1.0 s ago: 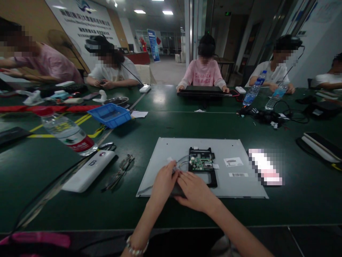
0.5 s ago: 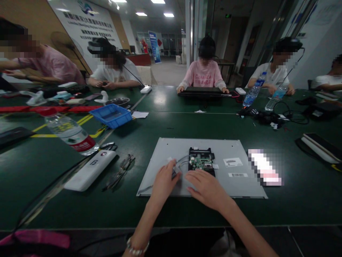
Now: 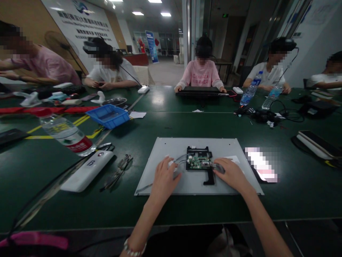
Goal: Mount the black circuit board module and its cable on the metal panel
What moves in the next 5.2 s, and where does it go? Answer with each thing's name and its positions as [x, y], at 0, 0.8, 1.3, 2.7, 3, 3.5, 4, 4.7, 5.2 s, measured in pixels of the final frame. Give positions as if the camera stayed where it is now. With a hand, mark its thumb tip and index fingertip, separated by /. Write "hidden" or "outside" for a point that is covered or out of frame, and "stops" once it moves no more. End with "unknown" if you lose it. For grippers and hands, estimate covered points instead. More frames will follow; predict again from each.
long white tape strip: [171, 163] [162, 159] stops
small white tape piece: [215, 166] [228, 172] hidden hidden hidden hidden hidden hidden hidden
left hand: [178, 173]/[178, 167] [161, 170]/[165, 170] [188, 152]/[190, 149] [192, 169]/[193, 143] [189, 170]/[192, 144] [188, 173]/[190, 145] stops
right hand: [216, 170]/[214, 163] [233, 170]/[228, 164] [203, 167]/[197, 163] [205, 167]/[205, 148] [205, 168]/[204, 145] [207, 168]/[206, 145] [196, 144]/[193, 140] [212, 145]/[210, 145] [224, 164]/[222, 163]

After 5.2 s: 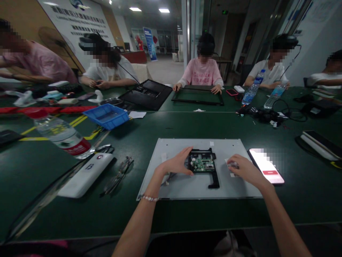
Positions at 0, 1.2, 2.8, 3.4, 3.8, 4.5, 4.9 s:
right hand: [230, 167]/[227, 164] [208, 145]/[205, 145] unknown

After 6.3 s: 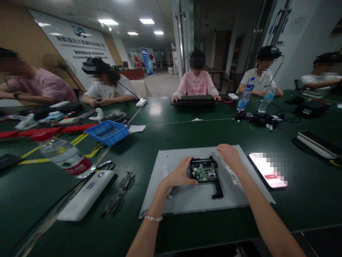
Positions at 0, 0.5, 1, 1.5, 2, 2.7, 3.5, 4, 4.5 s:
small white tape piece: hidden hidden hidden hidden hidden [235, 176] [220, 171] stops
left hand: [197, 184]/[194, 157] [196, 185]/[193, 156] [196, 185]/[193, 157] [196, 185]/[193, 156] [196, 186]/[193, 157] [196, 185]/[193, 157] [216, 183]/[223, 172] [216, 181]/[219, 177] [209, 177]/[214, 169]
right hand: [218, 152]/[216, 152] [218, 155]/[217, 153] [210, 152]/[208, 152] [200, 159]/[197, 160] [201, 159]/[197, 156] [239, 175]/[232, 171] [223, 172]/[219, 169] [223, 172]/[219, 171] [224, 174]/[220, 173]

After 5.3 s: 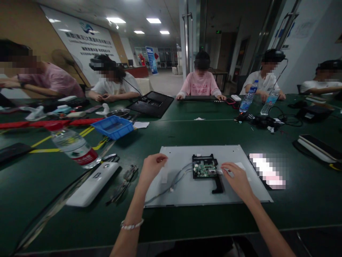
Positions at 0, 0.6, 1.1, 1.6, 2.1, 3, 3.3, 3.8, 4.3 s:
long white tape strip: [165, 172] [177, 176] [177, 176] [176, 172] [175, 172] [174, 170] [169, 170] stops
small white tape piece: [220, 171] [219, 171] [219, 171] [219, 171] [219, 171] [229, 170] [234, 177] hidden hidden
left hand: [166, 159]/[168, 159] [174, 164]/[175, 165] [174, 166]/[175, 165] [177, 182]/[182, 175] [181, 183]/[181, 171] [174, 181]/[178, 178] [171, 183]/[174, 183] [194, 163]/[196, 160] [197, 155]/[199, 158]
right hand: [225, 170]/[221, 168] [188, 185]/[181, 180] [183, 186]/[180, 185] [185, 186]/[182, 187] [188, 208]/[183, 190] [232, 172]/[226, 168] [235, 175]/[230, 169] [209, 173]/[205, 169] [209, 174]/[204, 172]

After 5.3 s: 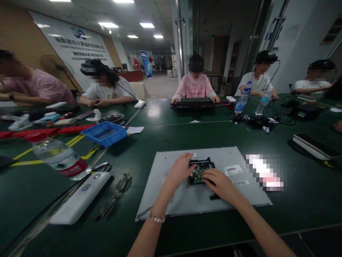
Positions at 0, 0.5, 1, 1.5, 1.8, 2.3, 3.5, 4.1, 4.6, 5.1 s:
left hand: [194, 164]/[195, 155] [195, 187]/[194, 157] stops
right hand: [207, 181]/[200, 178] [224, 169]/[219, 163] [231, 176]/[227, 172] [231, 173]/[228, 172] [229, 170]/[227, 167] [195, 157]/[194, 155] [216, 157]/[213, 155] [216, 154]/[215, 155] [215, 154]/[215, 155] [206, 160]/[205, 161]

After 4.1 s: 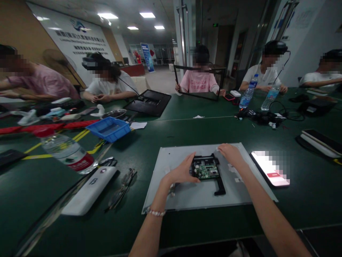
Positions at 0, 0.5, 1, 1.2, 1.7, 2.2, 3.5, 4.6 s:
small white tape piece: [236, 179] [236, 179] [236, 179] [236, 179] [236, 179] [236, 179] [236, 179] [220, 171]
left hand: [198, 183]/[197, 152] [198, 183]/[197, 153] [198, 183]/[196, 153] [198, 183]/[196, 153] [199, 183]/[196, 153] [199, 183]/[196, 153] [201, 183]/[199, 152] [216, 177]/[220, 168]
right hand: [220, 150]/[219, 151] [220, 150]/[219, 151] [210, 155]/[209, 156] [209, 157]/[209, 159] [210, 157]/[207, 158] [209, 158]/[206, 157] [226, 159]/[222, 156] [226, 174]/[221, 172]

